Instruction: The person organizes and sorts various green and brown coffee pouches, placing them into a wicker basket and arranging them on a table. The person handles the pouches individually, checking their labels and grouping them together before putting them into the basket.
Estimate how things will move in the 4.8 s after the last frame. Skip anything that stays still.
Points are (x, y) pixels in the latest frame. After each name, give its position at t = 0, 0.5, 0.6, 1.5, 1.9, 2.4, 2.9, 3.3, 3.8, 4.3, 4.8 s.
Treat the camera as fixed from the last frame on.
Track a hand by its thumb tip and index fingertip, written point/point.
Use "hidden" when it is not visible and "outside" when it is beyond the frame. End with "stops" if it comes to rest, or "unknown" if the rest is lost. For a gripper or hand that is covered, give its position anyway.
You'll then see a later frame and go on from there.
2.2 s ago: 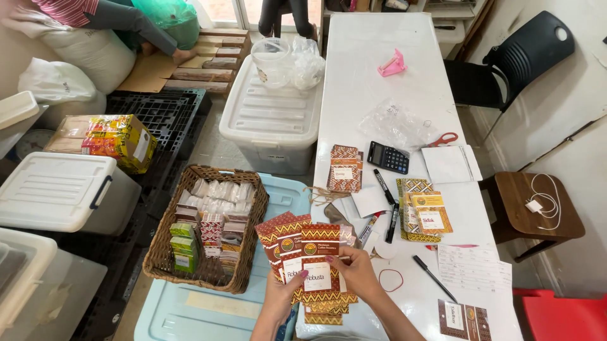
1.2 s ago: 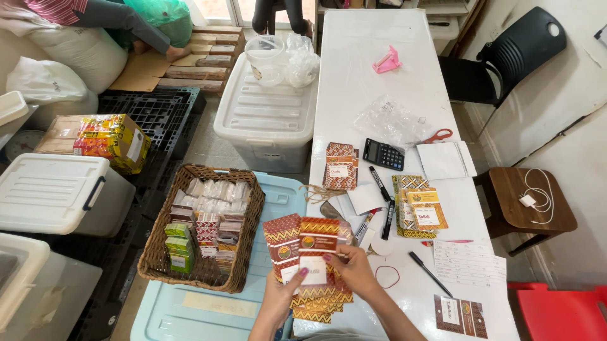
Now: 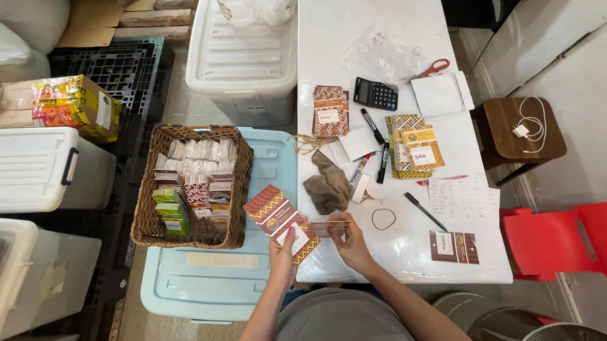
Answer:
bunch of brown Robusta coffee pouches: (282, 225) (278, 228) (270, 232) (271, 230) (274, 226) (282, 227) (272, 228) (263, 229) (264, 226) (255, 227) (235, 226)
stack of brown Robusta coffee pouches: (328, 228) (312, 235) (309, 243) (269, 294) stops
stack of brown Robusta coffee pouches: hidden hidden hidden hidden hidden hidden (321, 207) (306, 219) (300, 232) (314, 222) (321, 216)
brown cloth rag: (328, 187) (328, 187) (328, 187) (321, 181) (309, 185) (293, 190) stops
left hand: (292, 228)/(293, 219) (288, 235)/(288, 230) (282, 237)/(282, 229) (270, 240)/(283, 226) (276, 238)/(277, 229) (287, 240)/(285, 230) (276, 242)/(266, 237) (273, 242)/(268, 234) (294, 244)/(289, 229) (283, 243)/(277, 230) (266, 244)/(253, 228)
right hand: (331, 229)/(330, 219) (321, 236)/(323, 221) (318, 242)/(321, 233) (343, 191)/(340, 190) (328, 186)/(336, 187) (299, 215)/(300, 219) (332, 203)/(318, 193) (314, 208)/(310, 208) (297, 225)/(312, 230) (319, 209)/(312, 208) (329, 199)/(343, 161)

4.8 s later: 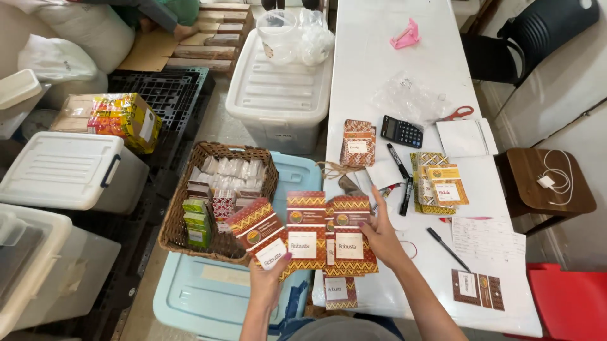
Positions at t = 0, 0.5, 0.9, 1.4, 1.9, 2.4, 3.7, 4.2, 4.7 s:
bunch of brown Robusta coffee pouches: (265, 237) (279, 239) (291, 238) (297, 241) (296, 240) (289, 238) (297, 243) (305, 251) (352, 264)
stack of brown Robusta coffee pouches: (348, 236) (357, 237) (333, 246) (338, 248) (346, 249) (346, 246) (338, 258) (350, 265) (389, 267)
left hand: (292, 258)/(281, 241) (292, 251)/(288, 240) (314, 253)/(309, 243) (320, 256)/(313, 243) (312, 254)/(304, 243) (305, 251)/(298, 242) (329, 262)/(321, 248) (328, 266)/(319, 251) (370, 275)/(361, 260)
right hand: (358, 220)/(373, 186) (356, 221)/(375, 183) (329, 235)/(334, 242) (325, 240)/(339, 249) (345, 233)/(328, 228) (354, 235)/(334, 220) (337, 248)/(344, 256) (352, 254)/(349, 244) (382, 263)/(386, 245)

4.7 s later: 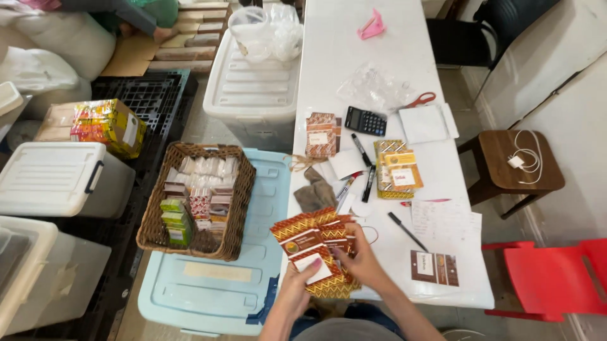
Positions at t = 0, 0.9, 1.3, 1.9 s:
bunch of brown Robusta coffee pouches: (305, 252) (344, 271) (294, 300) (276, 275)
stack of brown Robusta coffee pouches: (337, 252) (364, 271) (336, 266) (317, 268)
left hand: (321, 260)/(316, 247) (357, 276)/(353, 267) (307, 302)/(300, 293) (286, 279)/(283, 273)
right hand: (330, 249)/(334, 232) (346, 282)/(350, 260) (338, 265)/(338, 246) (318, 265)/(322, 254)

